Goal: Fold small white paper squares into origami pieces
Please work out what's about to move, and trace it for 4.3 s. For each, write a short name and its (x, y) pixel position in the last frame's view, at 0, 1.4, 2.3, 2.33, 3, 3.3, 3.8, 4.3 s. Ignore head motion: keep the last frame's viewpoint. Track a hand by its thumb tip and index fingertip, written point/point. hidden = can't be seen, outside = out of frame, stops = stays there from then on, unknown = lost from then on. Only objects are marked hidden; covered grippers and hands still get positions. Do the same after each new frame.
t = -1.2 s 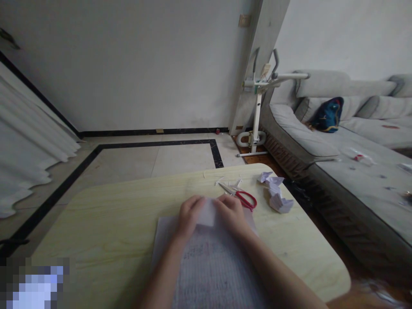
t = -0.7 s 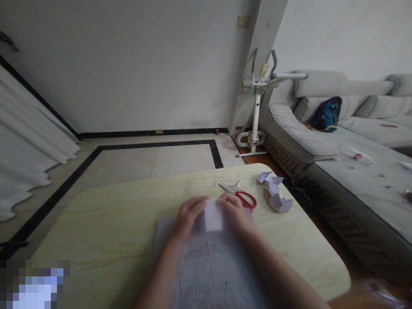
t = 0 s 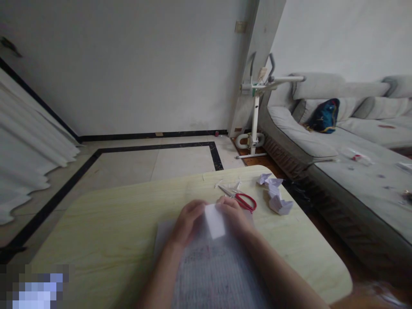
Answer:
small white paper square: (215, 221) (209, 214) (208, 214) (209, 215) (206, 215) (208, 215) (206, 212) (208, 208)
right hand: (217, 206)/(221, 211) (215, 201)/(215, 208) (215, 201)/(217, 209) (215, 201)/(217, 209) (215, 202)/(212, 209) (214, 203)/(213, 209) (212, 204)/(213, 211) (214, 201)/(216, 210)

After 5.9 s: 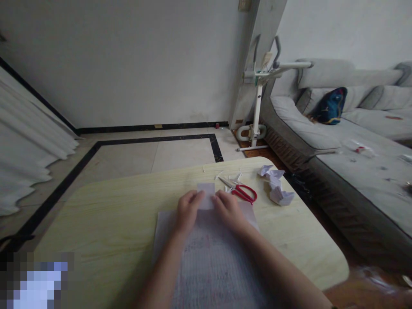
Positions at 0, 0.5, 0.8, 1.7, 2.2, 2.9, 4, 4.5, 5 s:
small white paper square: (205, 196) (204, 196) (207, 193) (208, 189) (208, 187) (210, 189) (208, 198) stops
left hand: (205, 193)/(200, 204) (204, 192)/(201, 201) (206, 194)/(207, 198) (207, 194)/(206, 201) (207, 195)/(206, 201) (210, 199)/(211, 200) (210, 202)/(212, 201) (210, 202)/(214, 197) (208, 199)/(210, 197)

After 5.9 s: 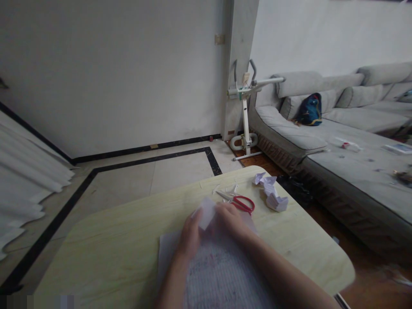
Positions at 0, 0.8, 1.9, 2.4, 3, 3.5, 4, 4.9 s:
small white paper square: (205, 214) (205, 213) (206, 211) (210, 218) (208, 213) (207, 211) (205, 211) (206, 202)
left hand: (203, 209)/(209, 213) (206, 212)/(207, 209) (204, 209)/(208, 209) (209, 215)/(209, 216) (202, 211)/(205, 209) (199, 209)/(200, 204) stops
right hand: (214, 206)/(215, 218) (215, 205)/(216, 214) (216, 203)/(219, 211) (218, 207)/(216, 208) (218, 204)/(220, 210) (217, 206)/(218, 211) (216, 217)/(216, 217) (215, 204)/(220, 210)

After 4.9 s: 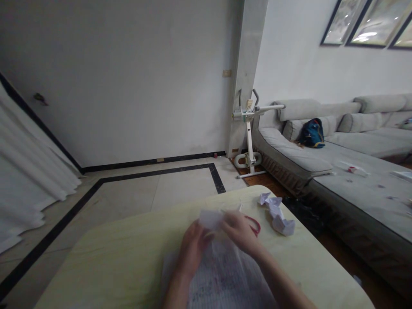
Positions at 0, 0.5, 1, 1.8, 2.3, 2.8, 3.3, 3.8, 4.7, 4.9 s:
small white paper square: (211, 220) (213, 232) (215, 232) (211, 230) (209, 228) (211, 226) (212, 225) (217, 236) stops
left hand: (202, 224)/(205, 219) (206, 226)/(208, 225) (211, 230)/(212, 229) (208, 228)/(209, 229) (207, 229)/(208, 227) (208, 230)/(205, 236) stops
right hand: (221, 222)/(225, 230) (223, 226)/(226, 232) (222, 221)/(222, 228) (216, 229)/(218, 236) (217, 228)/(219, 234) (220, 226)/(221, 231) (220, 225)/(222, 230) (222, 228)/(226, 233) (224, 224)/(228, 232) (220, 230)/(223, 233)

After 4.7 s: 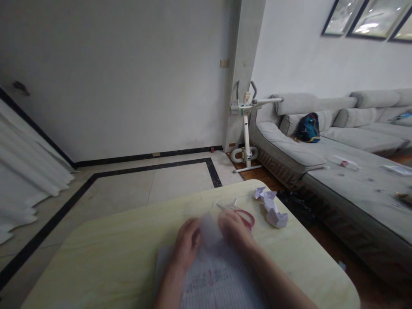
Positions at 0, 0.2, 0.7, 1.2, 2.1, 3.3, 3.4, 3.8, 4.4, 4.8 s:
small white paper square: (210, 231) (210, 233) (211, 235) (212, 237) (210, 238) (210, 241) (207, 242) (206, 239) (202, 232) (199, 228)
left hand: (204, 222)/(199, 228) (204, 221)/(201, 228) (206, 225)/(203, 230) (206, 225)/(203, 231) (204, 224)/(200, 233) (207, 227)/(204, 232) (205, 226)/(202, 232) (208, 225)/(206, 227) (206, 223)/(206, 222) (203, 219)/(203, 219)
right hand: (219, 218)/(223, 226) (214, 224)/(217, 227) (213, 222)/(217, 226) (214, 222)/(219, 227) (214, 224)/(219, 231) (213, 223)/(217, 232) (213, 225)/(216, 234) (211, 225)/(216, 234) (209, 229)/(215, 239) (208, 228)/(212, 238)

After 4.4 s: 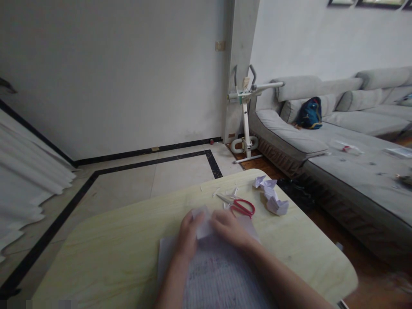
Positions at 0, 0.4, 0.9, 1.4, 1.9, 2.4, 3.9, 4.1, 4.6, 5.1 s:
small white paper square: (202, 221) (199, 218) (204, 216) (205, 221) (211, 226) (210, 218) (208, 220) stops
left hand: (206, 213)/(206, 212) (203, 210)/(203, 209) (202, 210)/(203, 208) (205, 211)/(206, 213) (206, 214)/(216, 216) (204, 213)/(209, 212) stops
right hand: (210, 219)/(216, 227) (208, 218)/(213, 227) (214, 210)/(216, 217) (212, 216)/(213, 215) (213, 215)/(214, 215) (217, 208)/(214, 206) (212, 212)/(213, 216) stops

